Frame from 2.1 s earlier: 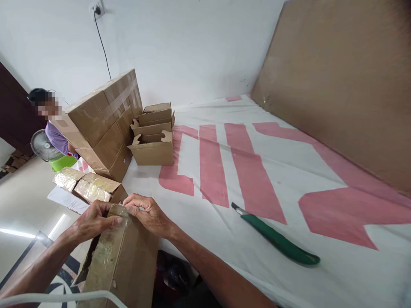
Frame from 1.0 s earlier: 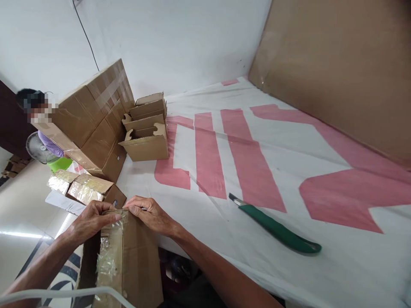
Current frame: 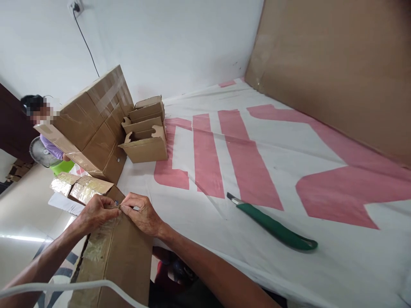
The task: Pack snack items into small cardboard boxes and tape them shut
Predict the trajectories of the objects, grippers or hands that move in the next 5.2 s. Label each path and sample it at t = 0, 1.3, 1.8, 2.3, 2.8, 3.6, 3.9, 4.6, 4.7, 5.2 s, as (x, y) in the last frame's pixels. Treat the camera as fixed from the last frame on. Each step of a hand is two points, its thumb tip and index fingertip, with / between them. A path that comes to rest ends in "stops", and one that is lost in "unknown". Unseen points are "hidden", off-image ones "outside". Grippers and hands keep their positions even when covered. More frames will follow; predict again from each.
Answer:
small taped cardboard box: (117, 257) (109, 262) (109, 261) (112, 261) (113, 263) (118, 263) (120, 263) (132, 251) (134, 250) (133, 246)
left hand: (120, 213)/(114, 216) (121, 215)/(114, 218) (121, 216)/(116, 218) (118, 224)/(116, 219) (118, 218)/(112, 220) (125, 219)/(114, 218) (127, 223)/(120, 222) (140, 202)/(142, 210) (143, 212)/(145, 211) (118, 227)/(121, 216)
right hand: (121, 206)/(120, 216) (118, 229)/(114, 209) (117, 231)/(114, 210) (118, 212)/(118, 215) (119, 210)/(117, 214) (120, 207)/(126, 213) (119, 205)/(126, 211) (150, 190)/(145, 185) (149, 210)/(151, 185) (165, 260)/(174, 220)

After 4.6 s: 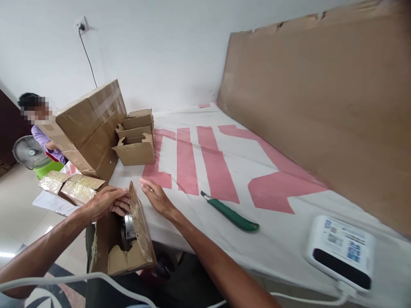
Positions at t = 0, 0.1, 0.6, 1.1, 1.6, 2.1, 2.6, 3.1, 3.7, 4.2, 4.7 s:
small taped cardboard box: (123, 233) (124, 233) (123, 234) (118, 239) (114, 243) (114, 242) (137, 209) (141, 204) (141, 204) (146, 211) (144, 212)
left hand: (132, 191)/(133, 200) (134, 200)/(135, 201) (110, 219)/(113, 209) (116, 220)/(116, 208) (122, 217)/(135, 213) (122, 222)/(129, 219) (135, 185)/(138, 187) (135, 180)/(136, 179) (130, 178)/(133, 181) (129, 184)/(133, 184) (139, 188)/(142, 186)
right hand: (140, 183)/(136, 182) (139, 199)/(141, 180) (150, 240)/(159, 210) (137, 265)/(123, 250) (142, 259)/(129, 247) (146, 249)/(134, 236) (159, 186)/(157, 190) (147, 175)/(143, 176) (142, 177)/(142, 181) (136, 180)/(137, 186) (147, 183)/(147, 187)

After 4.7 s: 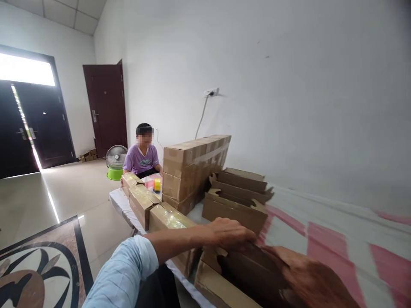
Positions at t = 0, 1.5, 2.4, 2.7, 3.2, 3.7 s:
small taped cardboard box: (238, 278) (246, 271) (249, 269) (250, 274) outside outside
left hand: (244, 245)/(248, 245) (215, 228)/(215, 230) (221, 218)/(221, 208) (223, 223)/(220, 209) (213, 218)/(209, 218) (219, 253)/(219, 258)
right hand: (261, 248)/(253, 252) (258, 236)/(252, 241) (258, 292)/(256, 287) (254, 252)/(248, 230) outside/(269, 293) outside

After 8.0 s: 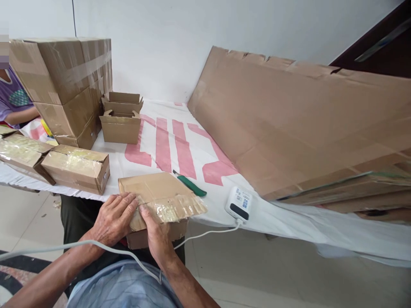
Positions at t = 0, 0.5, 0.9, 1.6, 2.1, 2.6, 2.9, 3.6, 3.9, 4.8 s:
small taped cardboard box: (158, 208) (158, 207) (157, 207) (155, 202) (153, 181) (153, 178) (152, 176) (147, 177) (148, 179) (149, 181)
left hand: (129, 213)/(142, 203) (136, 215)/(143, 203) (126, 207)/(139, 197) (124, 185)/(133, 184) (136, 165)/(132, 164) (128, 152)/(127, 158) (102, 128)/(108, 143) outside unknown
right hand: (139, 205)/(139, 197) (137, 202)/(137, 194) (138, 201)/(138, 194) (137, 185)/(129, 184) (123, 201)/(119, 181) (127, 209)/(122, 191) (137, 203)/(130, 193) (150, 188)/(137, 179) (158, 187)/(147, 179) (149, 203)/(143, 200)

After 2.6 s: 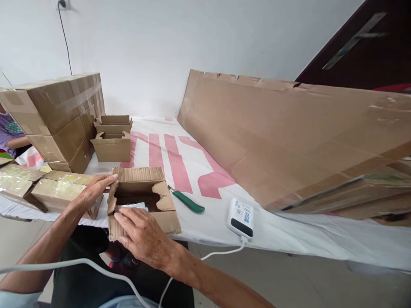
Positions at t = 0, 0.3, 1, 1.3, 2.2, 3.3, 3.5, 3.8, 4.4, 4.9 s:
green and white drink carton: (134, 207) (134, 207) (134, 207) (134, 207) (134, 207) (126, 211) (131, 192) (131, 182) (117, 157) (118, 151)
left hand: (117, 176)/(118, 180) (89, 157)/(97, 168) outside unknown
right hand: (118, 237)/(112, 217) (128, 229)/(120, 219) (139, 213)/(125, 204) (147, 211)/(135, 203) (141, 228)/(134, 226) (139, 207)/(136, 209) (141, 201)/(138, 197) (133, 185)/(131, 184) (109, 177)/(110, 165) (116, 160)/(116, 156)

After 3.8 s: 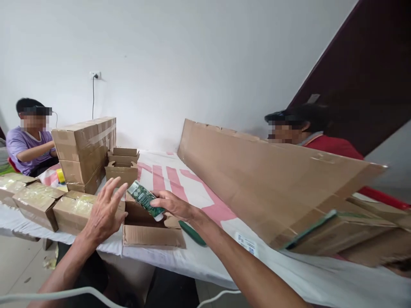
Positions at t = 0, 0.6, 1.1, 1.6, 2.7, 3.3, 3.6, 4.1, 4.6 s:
small taped cardboard box: (152, 224) (152, 224) (152, 224) (152, 224) (152, 224) (148, 223) (142, 194) (132, 180) (130, 162)
green and white drink carton: (146, 199) (135, 179) (133, 175) (132, 178) (135, 153) (128, 185) hidden hidden hidden
left hand: (122, 211)/(128, 187) (133, 184)/(134, 183) (137, 183)/(137, 181) (135, 185)/(134, 183) (140, 163)/(138, 155) (126, 186)/(125, 182) unknown
right hand: (148, 202)/(144, 203) (128, 194)/(127, 185) (130, 183)/(129, 180) (129, 184)/(129, 182) (139, 178)/(140, 160) (162, 200)/(161, 205) (157, 183)/(156, 187) (143, 171)/(142, 170) (166, 189)/(162, 188)

